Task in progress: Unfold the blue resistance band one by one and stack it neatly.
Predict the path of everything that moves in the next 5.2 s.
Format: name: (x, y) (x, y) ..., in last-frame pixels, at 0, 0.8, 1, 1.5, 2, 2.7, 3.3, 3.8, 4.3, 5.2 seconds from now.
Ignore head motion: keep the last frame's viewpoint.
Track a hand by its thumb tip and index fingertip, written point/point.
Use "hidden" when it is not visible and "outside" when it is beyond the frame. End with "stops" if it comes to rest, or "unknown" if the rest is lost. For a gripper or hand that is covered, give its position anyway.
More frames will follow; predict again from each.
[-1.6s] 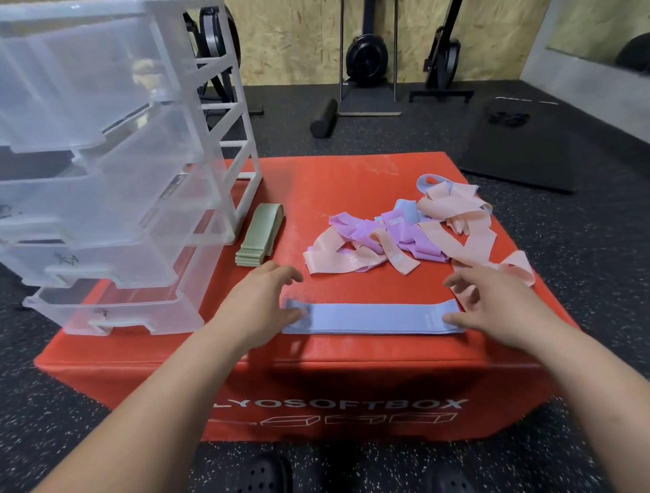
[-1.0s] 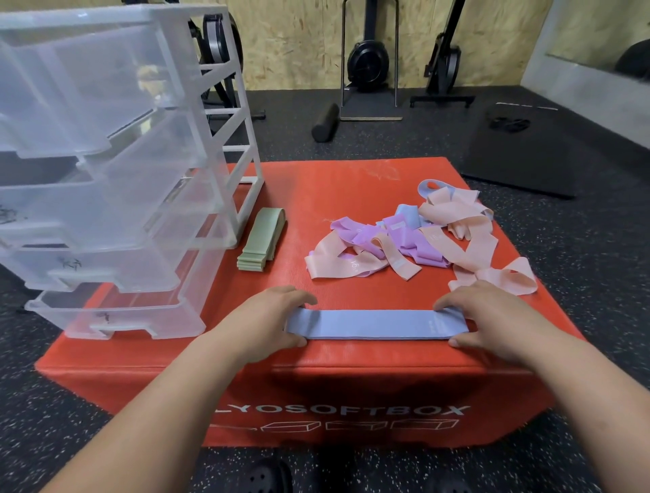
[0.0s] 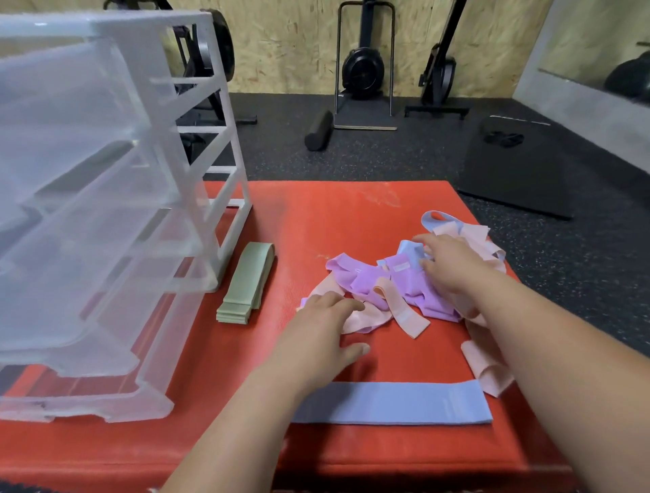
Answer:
blue resistance band: (410, 251) (413, 230) (405, 296) (383, 320) (398, 326) (400, 328) (397, 324) (403, 320) (400, 312) (371, 325)
left hand: (366, 342)/(363, 300) (352, 319)/(352, 293) (361, 319)/(348, 276) (368, 325)/(368, 300) (350, 323)/(356, 305) (369, 337)/(367, 323) (339, 325)/(341, 319) (320, 306)/(321, 305) (388, 316)/(389, 279) (373, 304)/(371, 299)
right hand: (429, 262)/(414, 240) (442, 222)/(438, 216) (429, 283)/(427, 269) (390, 303)/(391, 278) (428, 306)/(425, 293) (416, 339)/(441, 326) (463, 332)/(447, 325) (475, 328)/(473, 313) (418, 309)/(423, 286) (379, 319)/(378, 313)

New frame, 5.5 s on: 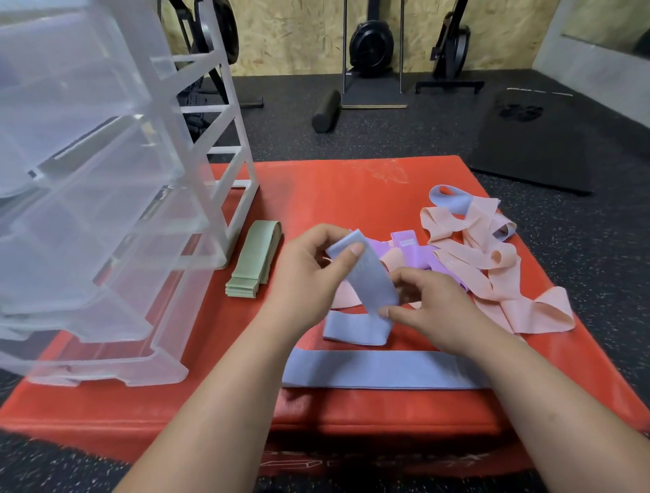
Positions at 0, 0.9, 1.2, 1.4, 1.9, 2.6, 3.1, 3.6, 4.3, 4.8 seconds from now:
blue resistance band: (368, 290) (388, 338) (387, 353) (386, 362) (385, 368) (389, 368) stops
blue resistance band: (452, 199) (452, 199) (452, 199) (452, 199) (452, 199) (452, 199) (452, 199) (452, 199) (449, 154) (477, 170)
left hand: (354, 247)/(355, 250) (288, 323)/(280, 325) (286, 337)/(280, 343) (284, 342)/(282, 341) (298, 346)/(296, 321) (309, 391)/(320, 339) (377, 352)/(370, 302) (406, 294)/(402, 265) (385, 275)/(391, 254) (377, 274)/(379, 252)
right hand: (382, 314)/(381, 296) (487, 331)/(489, 313) (484, 343)/(488, 329) (477, 351)/(479, 337) (465, 368)/(462, 336) (472, 396)/(450, 345) (459, 328)/(455, 298) (455, 220)/(457, 205) (465, 154)/(467, 145) (501, 143)/(501, 127)

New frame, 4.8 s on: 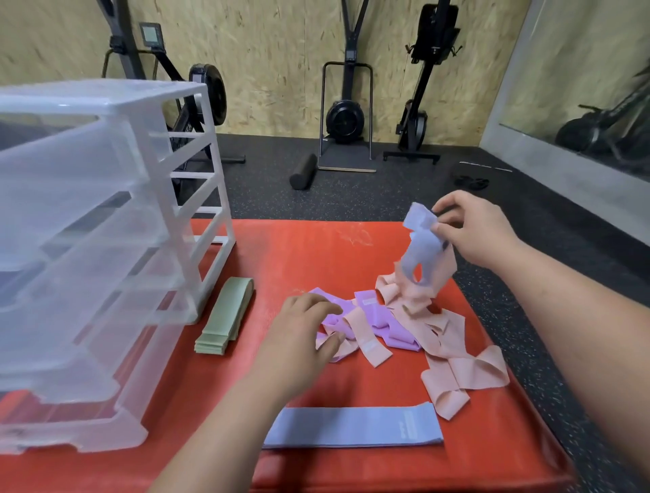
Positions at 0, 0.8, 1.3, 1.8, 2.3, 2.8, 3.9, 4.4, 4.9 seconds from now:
blue resistance band: (420, 244) (394, 289) (357, 323) (364, 350) (336, 368) (322, 367) (346, 342) (343, 408) (344, 424)
left hand: (337, 334)/(339, 313) (357, 314)/(349, 284) (312, 308)/(313, 282) (288, 319)/(291, 316) (274, 344)/(284, 332) (281, 335)/(281, 306) (256, 314)/(259, 315) (253, 390)/(253, 382) (254, 402)/(255, 393)
right hand: (436, 226)/(435, 214) (403, 286)/(397, 266) (403, 311)/(403, 293) (432, 333)/(414, 321) (411, 344)/(402, 331) (338, 352)/(332, 325) (402, 366)/(404, 350) (421, 401)/(422, 379) (418, 421)/(412, 398)

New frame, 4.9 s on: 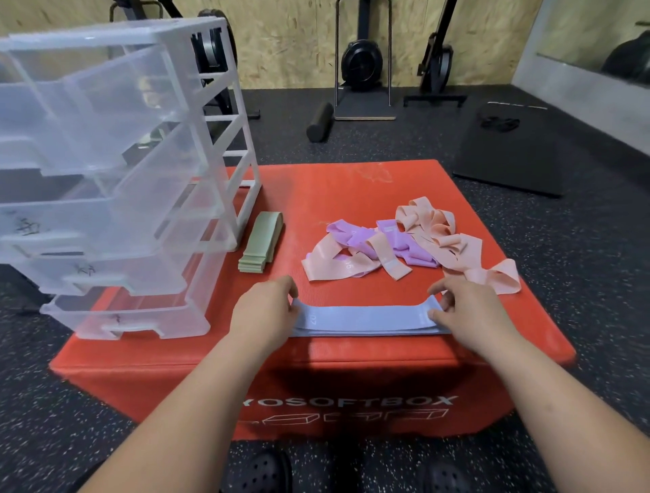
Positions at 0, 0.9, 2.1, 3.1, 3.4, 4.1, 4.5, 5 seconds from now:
stack of blue resistance bands: (370, 330) (373, 324) (374, 322) (377, 318) (356, 311) (306, 316) (296, 321) (313, 320)
left hand: (294, 301)/(294, 295) (315, 338)/(323, 299) (388, 330)/(393, 312) (392, 271)/(392, 294) (353, 297)/(347, 295) (271, 308)/(264, 297) (257, 316)/(257, 296) (291, 337)/(296, 298)
right hand: (433, 316)/(429, 298) (430, 339)/(417, 302) (441, 321)/(443, 313) (388, 292)/(394, 265) (365, 316)/(363, 268) (321, 329)/(313, 293) (317, 329)/(310, 299) (328, 308)/(328, 289)

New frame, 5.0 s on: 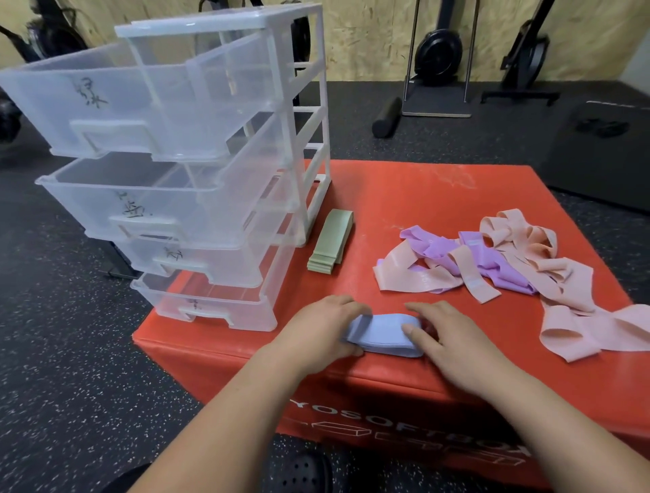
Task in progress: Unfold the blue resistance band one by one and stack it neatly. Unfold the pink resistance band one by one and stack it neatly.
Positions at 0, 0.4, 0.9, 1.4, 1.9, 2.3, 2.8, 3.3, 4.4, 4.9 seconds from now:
stack of blue resistance bands: (384, 334) (384, 335) (376, 316) (370, 248) (377, 238) (373, 237) (372, 235) (373, 236) (374, 248) (374, 248)
pink resistance band: (409, 273) (409, 273) (409, 273) (409, 273) (409, 273) (409, 273) (409, 273) (438, 256) (496, 277) (478, 274)
bunch of purple resistance bands: (467, 257) (467, 257) (467, 257) (467, 257) (467, 257) (467, 257) (467, 257) (450, 248) (505, 240) (505, 240)
left hand: (360, 350)/(370, 309) (361, 349)/(370, 311) (375, 325)/(367, 307) (358, 248)/(353, 240) (376, 251)/(363, 242) (372, 262)/(361, 239) (378, 262)/(375, 253) (381, 265)/(375, 252) (467, 326)/(458, 291) (458, 307)/(453, 280)
right hand: (406, 327)/(404, 303) (395, 334)/(410, 314) (395, 311)/(389, 263) (377, 229)/(378, 205) (382, 228)/(382, 211) (378, 230)/(376, 211) (394, 238)/(393, 232) (456, 271)/(459, 269) (540, 315)/(541, 288) (497, 277)/(499, 256)

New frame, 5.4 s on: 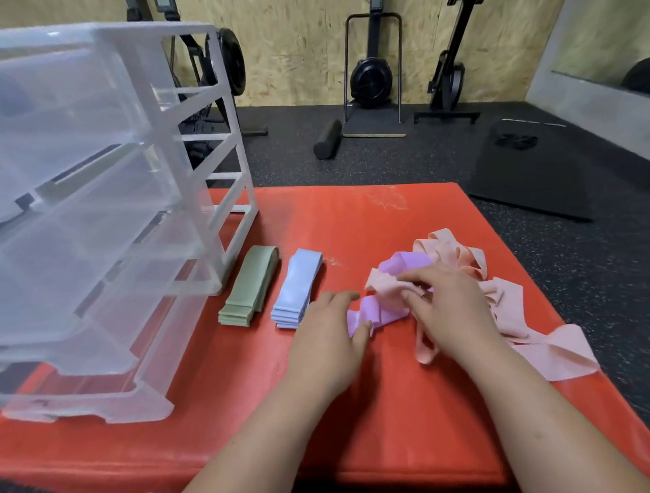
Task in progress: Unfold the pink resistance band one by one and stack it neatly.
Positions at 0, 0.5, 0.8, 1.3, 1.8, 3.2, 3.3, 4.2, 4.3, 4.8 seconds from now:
pink resistance band: (396, 295) (410, 322) (415, 324) (422, 296) (462, 297) (518, 253) (516, 270) (523, 271) (499, 271) (475, 300)
left hand: (367, 318)/(359, 290) (375, 305)/(378, 292) (392, 288)/(387, 274) (420, 307)/(415, 302) (409, 357)/(390, 350) (441, 335)/(425, 318) (432, 347)/(423, 313) (441, 333)/(418, 286) (444, 318)/(427, 277) (453, 335)/(441, 327)
right hand: (409, 294)/(398, 282) (437, 331)/(425, 311) (426, 293)/(416, 259) (435, 254)/(437, 247) (546, 232)/(543, 231) (614, 214)/(610, 212) (624, 225)/(622, 220) (565, 246)/(560, 235) (534, 243)/(531, 238) (541, 229)/(549, 224)

